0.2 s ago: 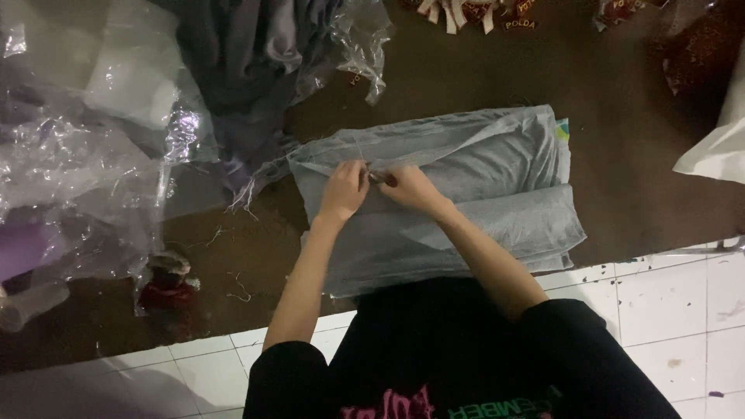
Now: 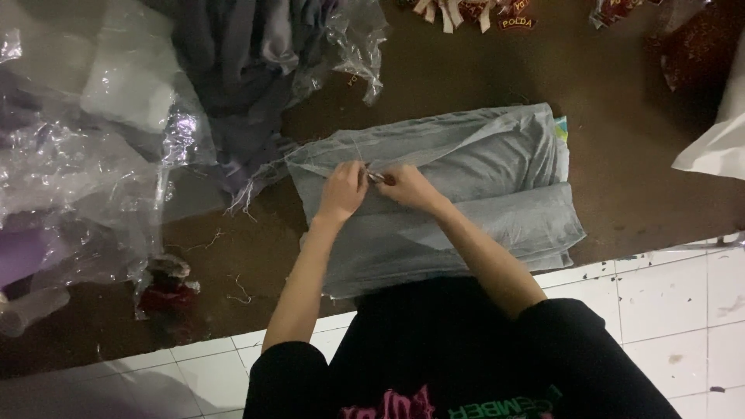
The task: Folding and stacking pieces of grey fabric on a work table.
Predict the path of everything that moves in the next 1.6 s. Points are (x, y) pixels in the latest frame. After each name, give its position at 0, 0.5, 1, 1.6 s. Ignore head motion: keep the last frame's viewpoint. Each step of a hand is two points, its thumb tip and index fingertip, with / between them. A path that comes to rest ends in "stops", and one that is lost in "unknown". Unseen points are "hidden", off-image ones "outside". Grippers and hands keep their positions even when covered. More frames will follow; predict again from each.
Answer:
left hand: (363, 176)/(362, 172) (361, 174)/(360, 171) (342, 124)/(330, 96) (321, 166)/(306, 167)

